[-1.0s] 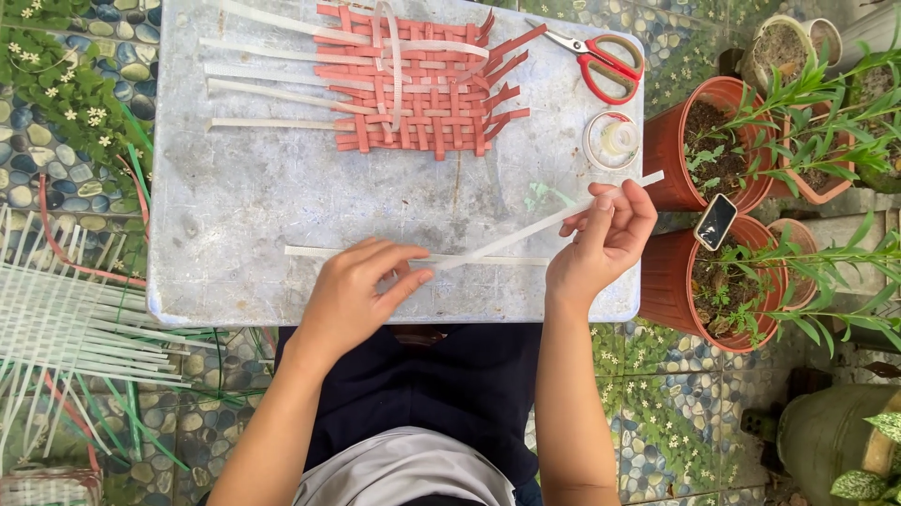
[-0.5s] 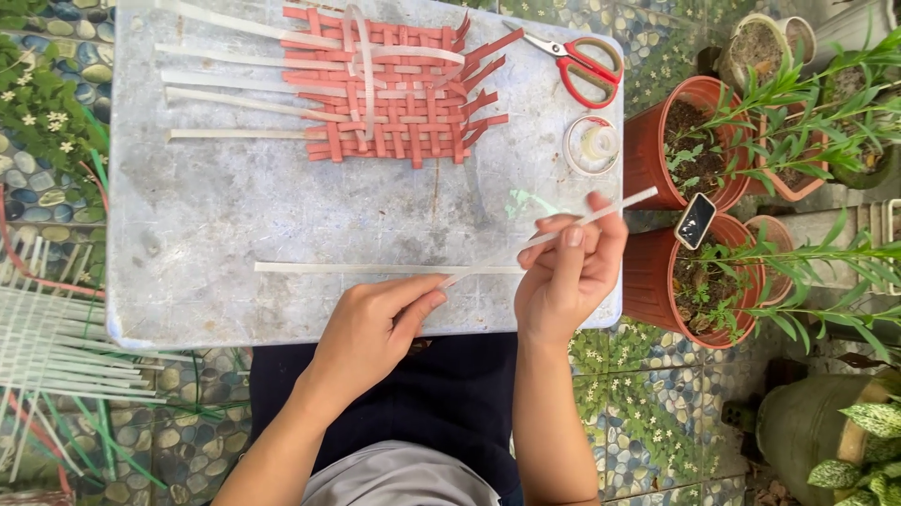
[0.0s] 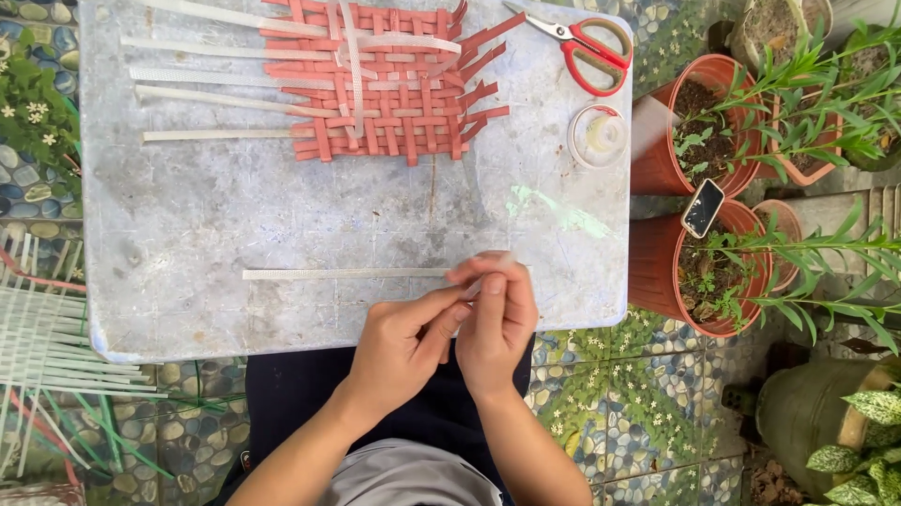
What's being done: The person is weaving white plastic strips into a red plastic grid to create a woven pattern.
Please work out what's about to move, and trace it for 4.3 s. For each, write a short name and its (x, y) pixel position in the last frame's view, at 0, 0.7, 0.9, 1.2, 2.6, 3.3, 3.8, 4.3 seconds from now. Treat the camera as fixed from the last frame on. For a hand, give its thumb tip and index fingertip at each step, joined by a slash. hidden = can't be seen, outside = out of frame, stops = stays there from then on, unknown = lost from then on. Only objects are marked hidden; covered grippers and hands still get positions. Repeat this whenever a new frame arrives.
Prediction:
white plastic strip: (577, 204) (586, 255) (569, 262) (592, 260) (623, 277) (469, 228) (456, 201) (457, 190)
left hand: (458, 308)/(479, 294) (465, 317)/(492, 286) (465, 325)/(492, 297) (479, 354)/(490, 368) (483, 370)/(489, 369) (424, 304)/(437, 294) (395, 194)/(401, 171) (394, 193)/(412, 170)
right hand: (502, 278)/(472, 272) (491, 304)/(468, 298) (487, 315)/(464, 312) (524, 318)/(500, 307) (591, 314)/(544, 322) (510, 301)/(506, 260) (482, 244)/(471, 213) (481, 231)/(471, 200)

